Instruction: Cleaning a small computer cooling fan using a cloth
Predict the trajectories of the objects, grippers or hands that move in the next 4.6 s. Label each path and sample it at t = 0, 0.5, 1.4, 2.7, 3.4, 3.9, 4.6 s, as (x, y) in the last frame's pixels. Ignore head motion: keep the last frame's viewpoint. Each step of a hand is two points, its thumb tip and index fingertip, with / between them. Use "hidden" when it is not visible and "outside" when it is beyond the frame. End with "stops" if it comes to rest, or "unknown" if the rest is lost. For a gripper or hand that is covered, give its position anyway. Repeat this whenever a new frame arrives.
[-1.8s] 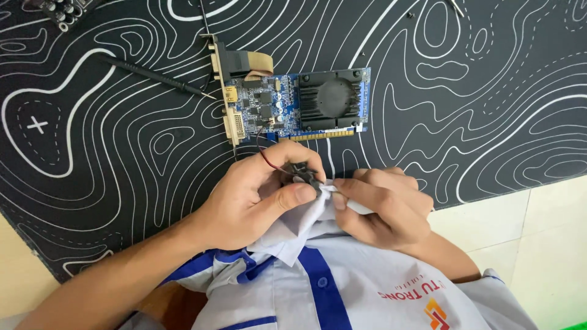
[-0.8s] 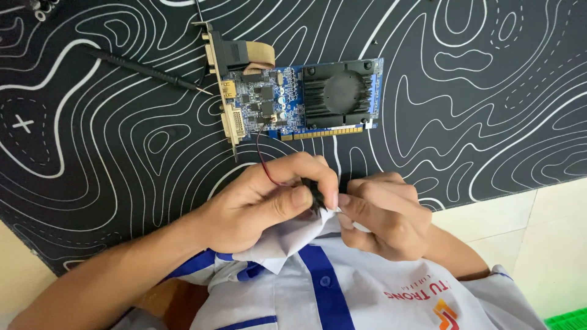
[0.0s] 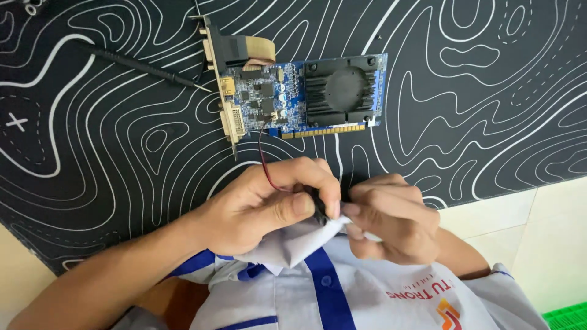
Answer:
small black cooling fan: (316, 201) (312, 189) (307, 176) (307, 178) (310, 181) stops
white cloth: (298, 241) (293, 237) (307, 220) (306, 222) (300, 230) (302, 228) (304, 224)
left hand: (307, 201)/(333, 211) (309, 189)/(331, 194) (316, 191)/(328, 176) (319, 191)/(324, 173) (322, 198)/(330, 187) (325, 194)/(325, 187) (326, 196)/(330, 190)
right hand: (348, 224)/(355, 211) (344, 210)/(345, 195) (352, 189)/(363, 180) (347, 188)/(356, 182) (346, 196)/(349, 191) (347, 197)/(350, 193) (349, 190)/(357, 185)

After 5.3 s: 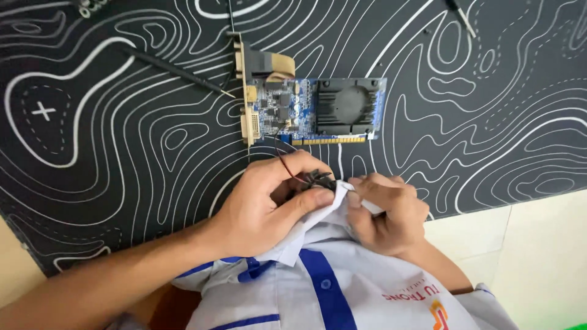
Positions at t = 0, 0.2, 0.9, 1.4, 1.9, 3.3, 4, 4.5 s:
small black cooling fan: (320, 182) (320, 183) (320, 181) (321, 183) (319, 182) (319, 185) (327, 196) (324, 193)
white cloth: (312, 223) (313, 222) (317, 222) (318, 224) (317, 223) (315, 226) (319, 234) (322, 229)
left hand: (329, 193)/(332, 181) (330, 194)/(332, 181) (333, 191)/(331, 183) (332, 192)/(334, 181) (331, 192)/(333, 180) (335, 197)/(337, 186) (334, 210)/(338, 196) (334, 207)/(334, 194)
right hand: (353, 195)/(363, 185) (353, 198)/(358, 189) (359, 201)/(367, 192) (357, 200)/(360, 189) (351, 197)/(359, 189) (350, 201)/(360, 195) (356, 213)/(361, 202) (370, 210)/(377, 199)

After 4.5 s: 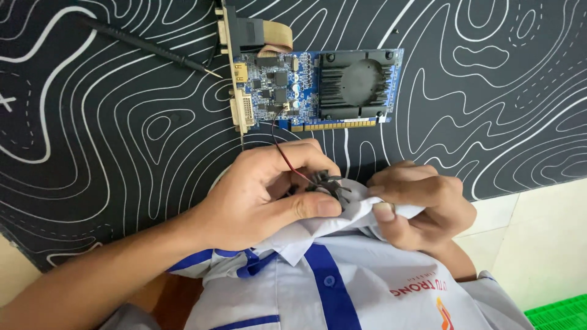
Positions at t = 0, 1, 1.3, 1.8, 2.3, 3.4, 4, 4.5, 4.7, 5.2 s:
small black cooling fan: (327, 188) (324, 179) (324, 177) (320, 174) (325, 180) (311, 166) (310, 159) (309, 157) (309, 158) (312, 164)
white cloth: (326, 225) (314, 221) (313, 220) (318, 217) (346, 215) (341, 215) (336, 214) (324, 233) (324, 238) (318, 231)
left hand: (339, 205)/(339, 188) (338, 196)/(338, 176) (337, 194)/(338, 172) (334, 192)/(334, 172) (338, 197)/(334, 174) (329, 186)/(328, 162) (323, 177)/(326, 151) (325, 177)/(325, 155) (325, 179)/(324, 155) (328, 179)/(320, 154)
right hand: (379, 204)/(387, 191) (355, 191)/(366, 181) (355, 189)/(368, 186) (367, 196)/(380, 184) (402, 184)/(407, 170) (421, 197)/(417, 174) (408, 215)/(401, 187) (367, 227)/(353, 208) (374, 231)/(355, 213) (322, 219)/(342, 207)

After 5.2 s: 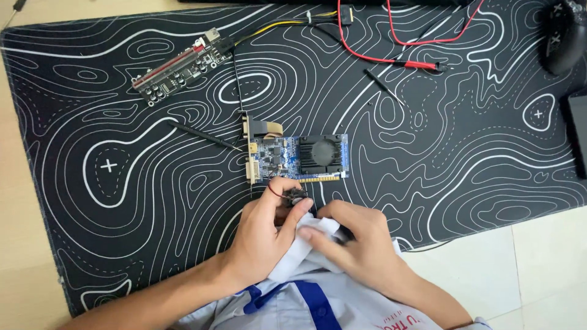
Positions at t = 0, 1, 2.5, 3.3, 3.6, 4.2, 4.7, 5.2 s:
small black cooling fan: (295, 197) (296, 199) (302, 208) stops
white cloth: (303, 246) (308, 238) (294, 255) (311, 251) (312, 254) (307, 248) stops
left hand: (307, 206)/(301, 190) (303, 208)/(304, 197) (307, 224)/(315, 219) (310, 223)/(309, 210) (311, 220)/(309, 208) (313, 222)/(316, 215) stops
right hand: (304, 234)/(319, 229) (327, 216)/(325, 212) (337, 254)/(332, 246) (336, 229)/(338, 221) (333, 228)/(330, 232) (330, 226)/(328, 219) stops

